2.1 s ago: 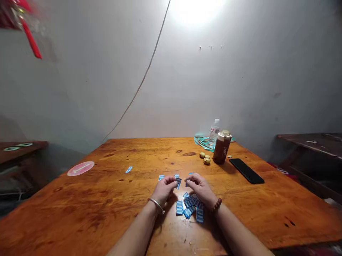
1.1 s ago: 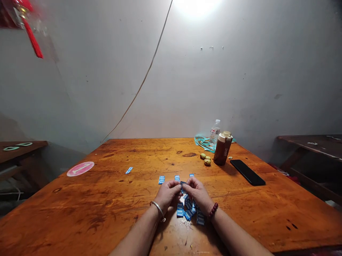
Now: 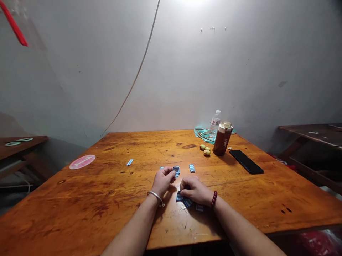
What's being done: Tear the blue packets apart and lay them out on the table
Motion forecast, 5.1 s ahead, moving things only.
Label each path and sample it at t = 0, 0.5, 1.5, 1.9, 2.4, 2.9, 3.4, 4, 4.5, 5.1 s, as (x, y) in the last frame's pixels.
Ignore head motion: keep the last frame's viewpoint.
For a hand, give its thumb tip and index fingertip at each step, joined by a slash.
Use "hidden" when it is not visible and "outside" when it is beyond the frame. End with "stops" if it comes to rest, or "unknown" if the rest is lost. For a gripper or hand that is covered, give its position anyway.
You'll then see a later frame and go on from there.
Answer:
small stack of blue packets: (176, 171) (182, 176) (181, 177) (182, 177) (181, 176) (178, 172) (180, 175) (183, 177) stops
left hand: (177, 171)/(177, 173) (183, 176)/(181, 178) (183, 176)/(180, 179) (183, 176)/(181, 179) (183, 175)/(181, 177) (179, 172)/(177, 173) (181, 174)/(180, 176) (185, 178)/(181, 179) stops
right hand: (181, 192)/(182, 193) (188, 174)/(185, 175) (184, 177)/(186, 178) (184, 176)/(184, 173) (186, 175)/(185, 176) (191, 192)/(190, 188) (189, 179)/(185, 180) (186, 178)/(188, 181) (184, 176)/(188, 178) (185, 175)/(189, 178)

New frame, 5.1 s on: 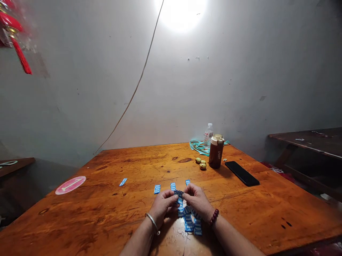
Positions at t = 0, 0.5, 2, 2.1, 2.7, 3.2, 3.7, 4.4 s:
left hand: (180, 196)/(178, 197) (181, 196)/(178, 197) (176, 190)/(181, 196) (176, 191)/(180, 197) (176, 189)/(179, 196) (178, 191)/(179, 198) (176, 190)/(179, 195) (179, 193)/(183, 195)
right hand: (181, 193)/(186, 196) (179, 195)/(183, 194) (180, 195)/(180, 195) (180, 196)/(178, 189) (182, 193)/(181, 197) (182, 191)/(182, 195) (179, 198)/(175, 192) (183, 190)/(185, 193)

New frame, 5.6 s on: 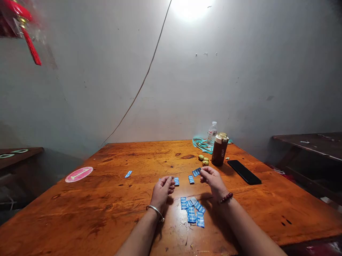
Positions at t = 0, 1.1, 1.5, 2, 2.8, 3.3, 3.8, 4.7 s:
small stack of blue packets: (196, 172) (157, 202) (158, 200) stops
left hand: (173, 178)/(174, 180) (148, 177)/(150, 176) (149, 177)/(150, 176) (183, 198)/(185, 197) (182, 187)/(184, 190) (181, 188)/(182, 187) (183, 185)/(185, 187) (182, 185)/(180, 188)
right hand: (199, 171)/(201, 172) (162, 195)/(159, 194) (163, 194)/(157, 194) (192, 197)/(190, 195) (191, 205)/(189, 201) (187, 193)/(190, 192) (185, 189)/(188, 193) (186, 188)/(188, 191)

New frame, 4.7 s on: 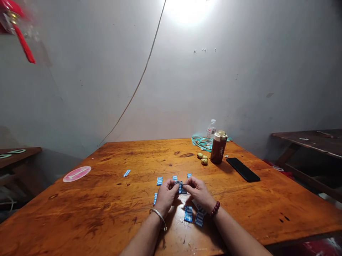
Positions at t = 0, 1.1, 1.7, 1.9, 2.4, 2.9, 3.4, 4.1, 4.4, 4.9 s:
small stack of blue packets: (182, 188) (177, 182) (178, 184) (179, 185) (183, 188) stops
left hand: (181, 183)/(178, 186) (178, 182)/(177, 182) (180, 184)/(178, 184) (180, 184)/(179, 185) (184, 189)/(183, 188) (185, 189)/(185, 190) (182, 187)/(181, 188) (182, 186)/(181, 187) (184, 187)/(183, 189) (185, 188)/(184, 191)
right hand: (184, 186)/(186, 189) (190, 218)/(186, 207) (186, 196)/(187, 198) (187, 193)/(188, 194) (189, 186)/(188, 187) (188, 186)/(186, 190) (189, 183)/(190, 182) (186, 188)/(188, 188) (187, 189)/(187, 192) (188, 189)/(186, 191)

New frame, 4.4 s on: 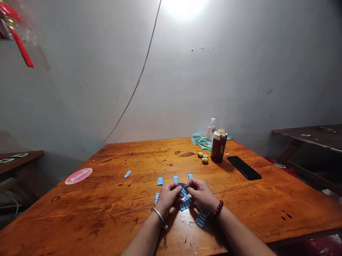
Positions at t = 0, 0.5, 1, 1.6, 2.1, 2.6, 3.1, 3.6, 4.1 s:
left hand: (184, 186)/(184, 188) (185, 187)/(184, 191) (183, 184)/(186, 188) (182, 183)/(186, 186) (181, 183)/(184, 188) (184, 186)/(184, 181) (185, 189)/(187, 183) (183, 185)/(185, 184) (181, 184)/(185, 185)
right hand: (188, 189)/(188, 191) (189, 189)/(187, 191) (186, 186)/(189, 188) (185, 185)/(187, 187) (186, 187)/(182, 189) (187, 183)/(188, 184) (187, 183)/(187, 182) (188, 183)/(187, 184) (187, 184)/(185, 184)

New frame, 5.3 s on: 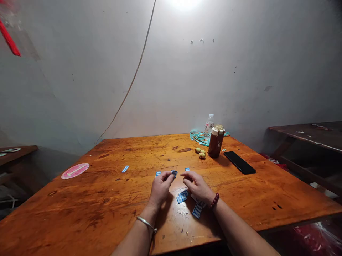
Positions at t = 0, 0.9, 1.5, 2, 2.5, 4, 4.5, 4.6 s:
small stack of blue packets: (174, 174) (174, 174) (174, 190) stops
blue packet: hidden hidden hidden hidden hidden (188, 170) (175, 178) (175, 177)
left hand: (175, 175)/(176, 177) (177, 177)/(178, 181) (161, 169)/(163, 167) (163, 170)/(165, 169) (162, 169)/(164, 169) (177, 178)/(173, 181) (173, 177)/(173, 174) (172, 176)/(174, 175)
right hand: (184, 181)/(180, 179) (178, 174)/(177, 176) (176, 184)/(174, 187) (175, 184)/(173, 183) (177, 181)/(175, 180) (193, 168)/(191, 170) (182, 181)/(176, 182) (182, 180)/(177, 181)

